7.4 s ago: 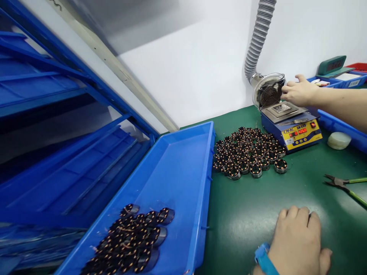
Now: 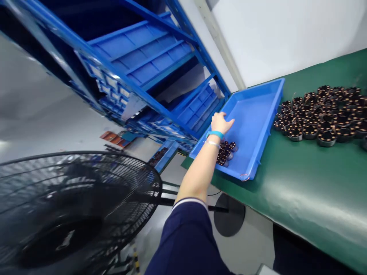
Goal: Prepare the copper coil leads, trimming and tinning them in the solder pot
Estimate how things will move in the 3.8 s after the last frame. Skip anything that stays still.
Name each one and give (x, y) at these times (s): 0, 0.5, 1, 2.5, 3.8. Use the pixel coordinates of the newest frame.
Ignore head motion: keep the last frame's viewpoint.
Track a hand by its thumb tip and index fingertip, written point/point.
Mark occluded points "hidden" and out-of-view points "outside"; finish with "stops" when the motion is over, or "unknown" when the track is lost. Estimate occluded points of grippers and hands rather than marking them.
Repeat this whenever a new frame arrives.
copper-wound coil with metal rim: (295, 134) (293, 133) (334, 163) outside outside
left hand: (239, 114)/(233, 110) (305, 143)/(288, 129) outside/(332, 162) outside outside

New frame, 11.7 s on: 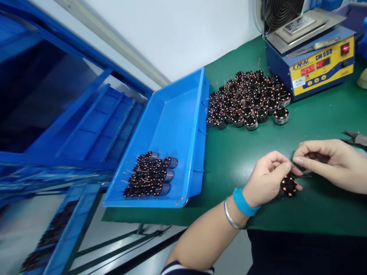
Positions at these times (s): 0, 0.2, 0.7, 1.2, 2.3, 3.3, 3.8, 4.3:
copper-wound coil with metal rim: (288, 186) (286, 187) (284, 192) (285, 193) (283, 194) (283, 192) stops
left hand: (306, 164)/(288, 167) (306, 163)/(288, 166) (302, 167)/(291, 171) (318, 176)/(291, 176) (321, 177)/(290, 173) (311, 168)/(290, 168) (299, 162)/(289, 161) (294, 163)/(286, 163)
right hand: (289, 163)/(297, 175) (291, 164)/(299, 174) (309, 166)/(290, 171) (299, 170)/(300, 175) (309, 169)/(299, 173) (325, 152)/(324, 141) unknown

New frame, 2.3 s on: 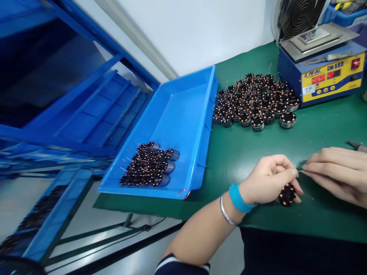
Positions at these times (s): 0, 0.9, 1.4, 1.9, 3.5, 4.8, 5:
left hand: (327, 178)/(294, 175) (318, 170)/(293, 170) (306, 164)/(293, 164) (300, 164)/(289, 166) (306, 172)/(293, 172) (303, 168)/(292, 176) (304, 164)/(289, 172)
right hand: (312, 172)/(302, 175) (329, 158)/(327, 148) unknown

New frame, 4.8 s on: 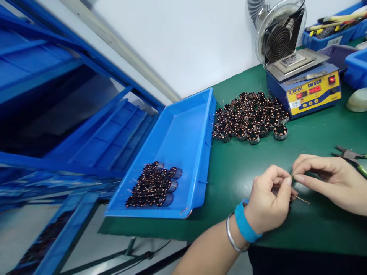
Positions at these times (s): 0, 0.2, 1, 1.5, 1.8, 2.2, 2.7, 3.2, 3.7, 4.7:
copper-wound coil with metal rim: (288, 200) (288, 200) (283, 191) (283, 193) (283, 194) (285, 199) (287, 205) (284, 199) (281, 198) (284, 208)
left hand: (298, 179)/(290, 187) (298, 175)/(286, 184) (287, 175)/(287, 186) (290, 177)/(288, 187) (291, 177)/(288, 188) (300, 171)/(284, 181) (306, 174)/(286, 183) (297, 182)/(289, 190) (298, 187)/(289, 193) (312, 190)/(289, 191)
right hand: (291, 177)/(296, 187) (291, 178)/(297, 190) (284, 178)/(292, 185) (287, 178)/(291, 184) (288, 175)/(294, 185) (291, 176)/(296, 187) (294, 176)/(290, 181) (294, 180)/(297, 189) (300, 184)/(297, 189) (302, 187)/(298, 188)

